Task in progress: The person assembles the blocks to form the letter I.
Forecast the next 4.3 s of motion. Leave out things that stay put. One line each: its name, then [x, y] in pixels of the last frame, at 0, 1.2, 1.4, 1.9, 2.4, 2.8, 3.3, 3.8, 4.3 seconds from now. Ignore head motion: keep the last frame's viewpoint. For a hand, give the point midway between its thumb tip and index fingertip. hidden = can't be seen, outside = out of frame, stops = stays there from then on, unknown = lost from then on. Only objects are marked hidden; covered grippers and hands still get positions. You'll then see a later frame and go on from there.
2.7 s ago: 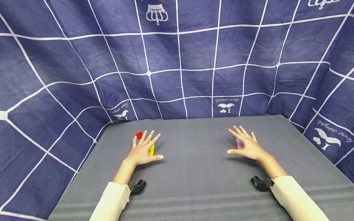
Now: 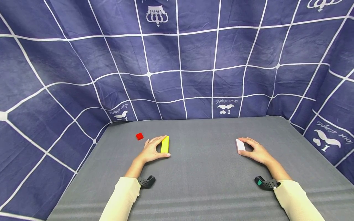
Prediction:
long yellow block: [165, 144] [183, 143] [186, 144] [192, 145] stops
pale pink block: [241, 145] [240, 145] [241, 145] [241, 145] [241, 145] [241, 145] [240, 145] [237, 144] [228, 148]
left hand: [165, 147] [184, 145] [187, 146] [194, 148] [194, 149] [194, 147] [192, 144] stops
right hand: [239, 147] [239, 147] [239, 147] [239, 147] [239, 147] [239, 147] [240, 147] [237, 146] [227, 150]

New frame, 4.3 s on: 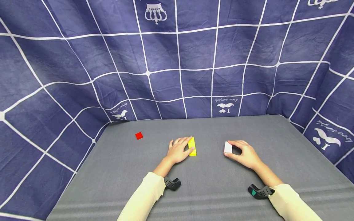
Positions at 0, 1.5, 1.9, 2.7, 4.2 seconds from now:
pale pink block: [228, 147] [198, 160] [194, 162] [193, 164] [193, 161]
right hand: [227, 149] [195, 162] [191, 166] [190, 167] [191, 158]

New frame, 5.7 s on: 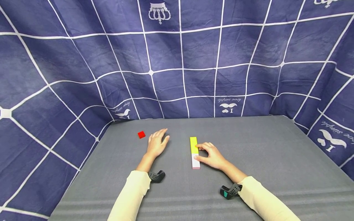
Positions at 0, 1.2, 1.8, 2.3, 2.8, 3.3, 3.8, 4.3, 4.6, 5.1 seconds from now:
small red cube: [142, 134] [142, 134] [156, 132] [165, 130] [174, 130] [181, 129] [188, 131] [192, 133] stops
left hand: [165, 133] [138, 135] [152, 133] [162, 130] [171, 130] [178, 129] [185, 131] [190, 133] stops

